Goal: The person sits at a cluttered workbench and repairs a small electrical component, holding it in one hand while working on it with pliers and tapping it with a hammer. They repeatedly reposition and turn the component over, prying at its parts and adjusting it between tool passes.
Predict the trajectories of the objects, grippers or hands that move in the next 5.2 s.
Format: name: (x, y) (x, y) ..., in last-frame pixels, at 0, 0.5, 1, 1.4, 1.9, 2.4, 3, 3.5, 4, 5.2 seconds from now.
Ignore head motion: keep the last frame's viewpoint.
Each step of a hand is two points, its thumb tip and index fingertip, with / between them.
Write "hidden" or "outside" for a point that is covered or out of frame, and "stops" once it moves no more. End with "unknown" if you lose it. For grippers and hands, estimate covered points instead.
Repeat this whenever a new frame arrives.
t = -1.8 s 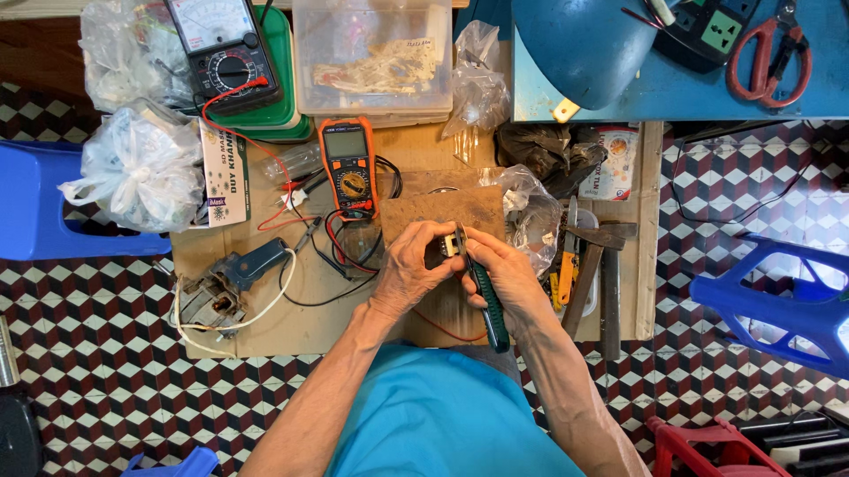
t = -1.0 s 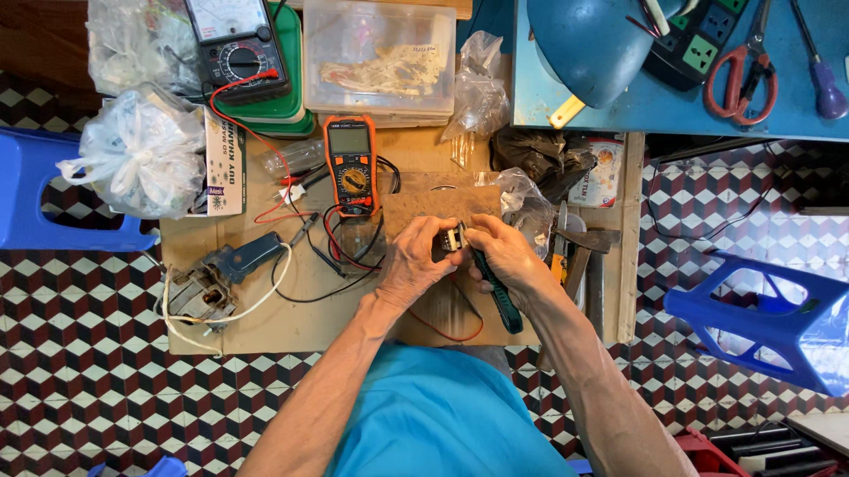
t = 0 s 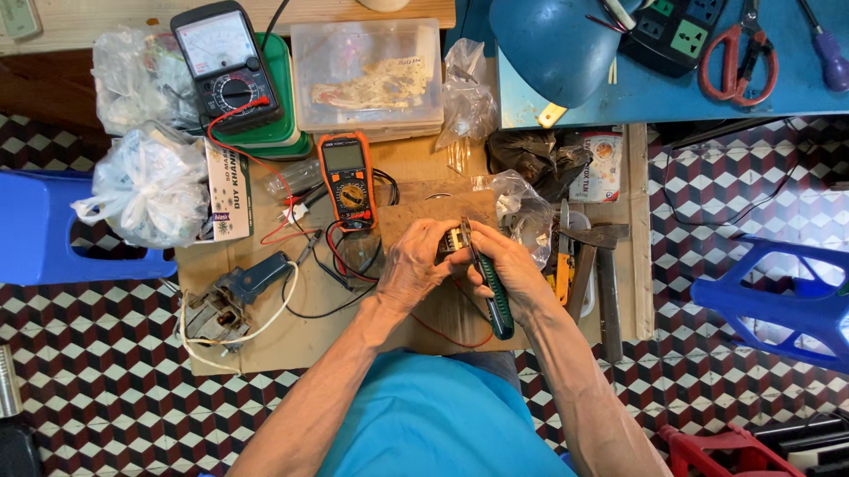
small yellow transformer: (454, 240) (449, 247) (449, 246) (448, 243) (445, 245) (443, 246) (440, 256) (435, 259) (439, 261) (444, 253)
green-handled utility knife: (490, 282) (505, 284) (495, 288) (496, 300) (545, 285) (532, 314) (465, 314) (463, 315) (480, 310) (477, 330)
left hand: (449, 262)/(454, 221) (441, 261)/(449, 228) (442, 258)/(449, 227) (443, 257)/(447, 227) (457, 265)/(446, 231) (449, 270)/(439, 228) (442, 283)/(435, 237) (436, 279)/(431, 240) (439, 281)/(436, 243) (441, 273)/(441, 236)
right hand: (478, 234)/(464, 222) (477, 240)/(469, 227) (473, 238)/(457, 249) (468, 243)/(461, 225) (552, 238)/(534, 232) (529, 278)/(515, 246) (463, 306)/(464, 248) (459, 310)/(459, 257) (454, 303)/(464, 258) (467, 305)/(466, 255)

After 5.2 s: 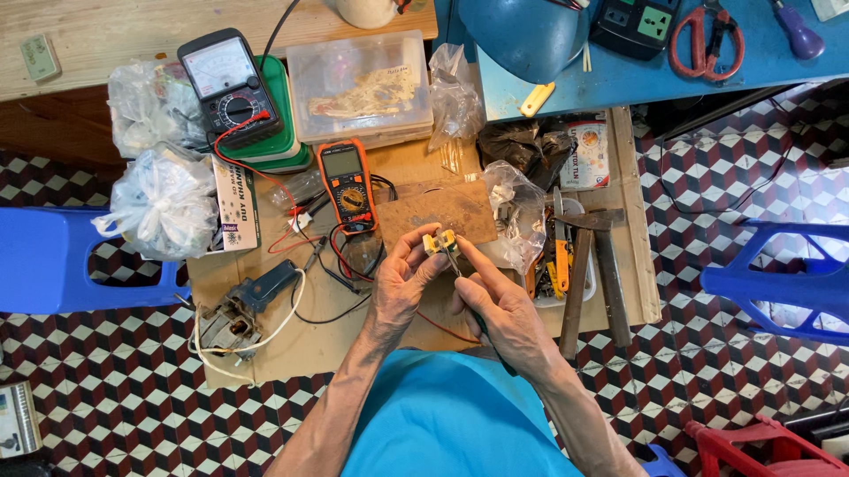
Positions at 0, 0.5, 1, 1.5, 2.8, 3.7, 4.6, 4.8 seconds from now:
small yellow transformer: (440, 242) (443, 254) (441, 253) (435, 241) (437, 240) (446, 235) (454, 227) (454, 227)
green-handled utility knife: (478, 311) (483, 295) (484, 287) (513, 312) (501, 302) (486, 292) stops
left hand: (439, 261)/(437, 228) (434, 258)/(450, 242) (420, 246)/(441, 244) (415, 235)/(438, 237) (413, 238)/(444, 223) (454, 256)/(443, 218) (466, 246)/(453, 214) (466, 246)/(453, 215)
right hand: (466, 287)/(461, 242) (461, 290)/(460, 245) (463, 289)/(459, 247) (508, 280)/(493, 254) (497, 261)/(480, 234) (479, 260)/(464, 237) (487, 256)/(470, 231) (487, 255)/(471, 231)

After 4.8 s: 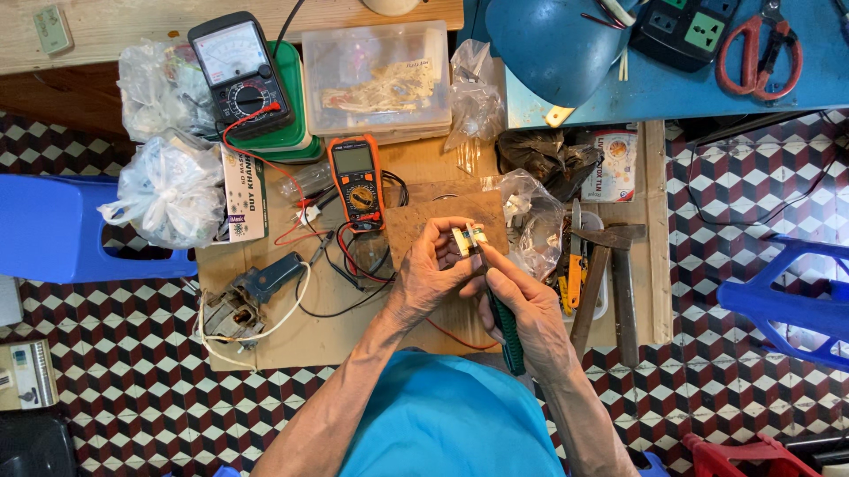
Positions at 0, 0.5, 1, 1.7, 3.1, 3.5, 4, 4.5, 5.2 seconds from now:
small yellow transformer: (467, 238) (467, 241) (453, 234) (443, 224) (435, 239) stops
green-handled utility knife: (501, 310) (499, 315) (483, 300) (469, 285) (450, 293) (446, 278) (444, 271) (449, 271) (471, 264)
left hand: (478, 260)/(467, 225) (477, 260)/(467, 228) (465, 250)/(453, 222) (450, 238)/(441, 208) (444, 253)/(434, 226) stops
right hand: (500, 274)/(484, 244) (497, 276)/(483, 247) (477, 259)/(468, 234) (458, 247)/(460, 218) (442, 267)/(446, 239) (436, 267)/(451, 234) (438, 262)/(450, 230) (442, 258)/(451, 228) (457, 240)/(463, 220)

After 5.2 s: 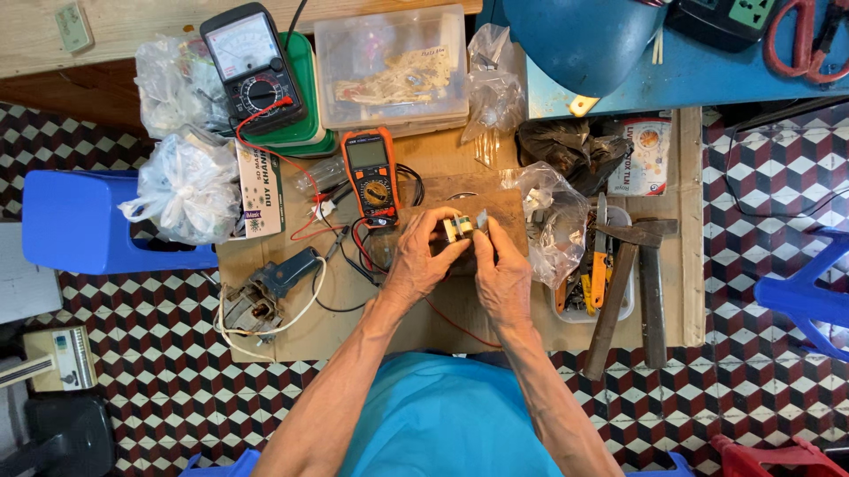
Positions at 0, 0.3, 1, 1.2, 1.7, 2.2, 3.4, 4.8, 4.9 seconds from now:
small yellow transformer: (456, 228) (457, 223) (467, 230) (468, 228) (466, 229) (457, 225) (472, 236) stops
green-handled utility knife: (490, 258) (499, 291) (538, 303) (543, 305) (532, 286) (505, 286) (512, 285) (498, 302) (497, 304)
left hand: (464, 241)/(453, 213) (467, 238)/(453, 210) (473, 240)/(466, 216) (475, 239)/(467, 215) (470, 246)/(460, 213) (458, 241)/(451, 211) (462, 258)/(467, 220) (470, 256)/(462, 224) (470, 255)/(462, 222)
right hand: (475, 234)/(482, 212) (499, 240)/(486, 224) (550, 253)/(522, 248) (553, 254)/(526, 251) (551, 245)/(519, 235) (500, 254)/(487, 236) (522, 247)/(497, 230) (494, 266)/(486, 241) (493, 268)/(484, 244)

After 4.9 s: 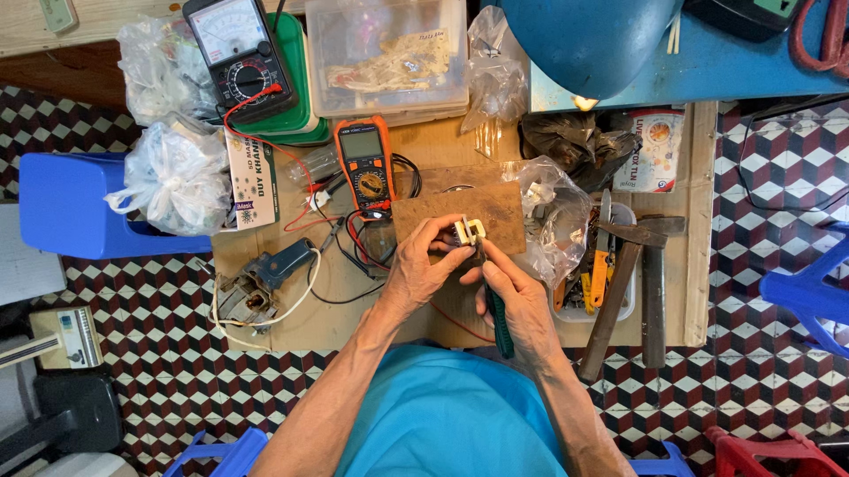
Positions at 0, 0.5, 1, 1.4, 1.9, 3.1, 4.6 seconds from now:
right hand: (492, 266)/(484, 239) (492, 269)/(485, 241) (493, 270)/(485, 244) (494, 269)/(486, 243) (491, 271)/(479, 245) (507, 261)/(505, 236) (506, 282)/(511, 234)

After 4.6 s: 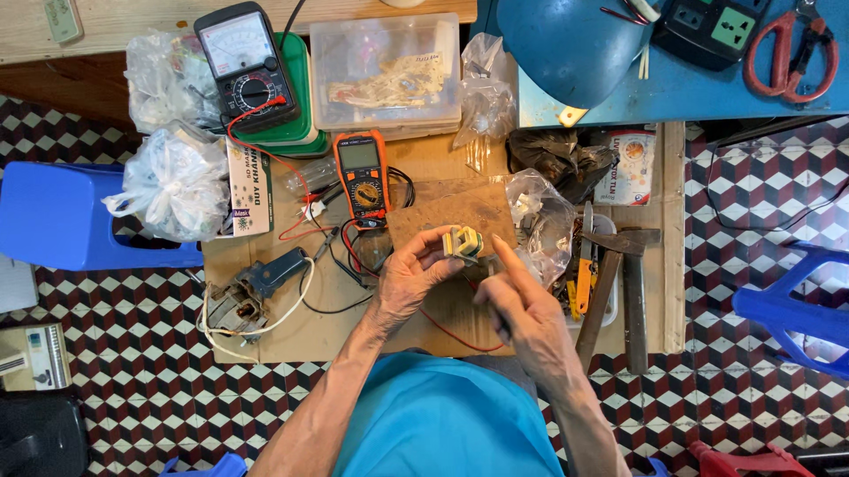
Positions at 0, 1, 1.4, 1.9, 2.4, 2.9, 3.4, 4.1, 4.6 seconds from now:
small yellow transformer: (462, 242) (457, 247) (455, 248) (461, 242) (461, 237) (460, 238) (477, 247) (456, 233) (453, 225)
green-handled utility knife: (499, 310) (477, 311) (479, 291) (478, 307) (481, 319) (473, 293) (492, 314) (490, 274) (487, 256)
left hand: (454, 267)/(455, 231) (448, 268)/(449, 231) (447, 268)/(448, 235) (450, 255)/(456, 230) (451, 247)/(456, 229) (450, 245)/(460, 230) (458, 246)/(474, 228) (433, 232)/(453, 232) (430, 220)/(448, 225)
right hand: (496, 287)/(500, 243) (470, 294)/(479, 244) (464, 295)/(476, 245) (469, 284)/(480, 236) (466, 282)/(478, 237) (462, 291)/(469, 245) (480, 293)/(493, 243) (473, 280)/(478, 229) (484, 265)/(471, 231)

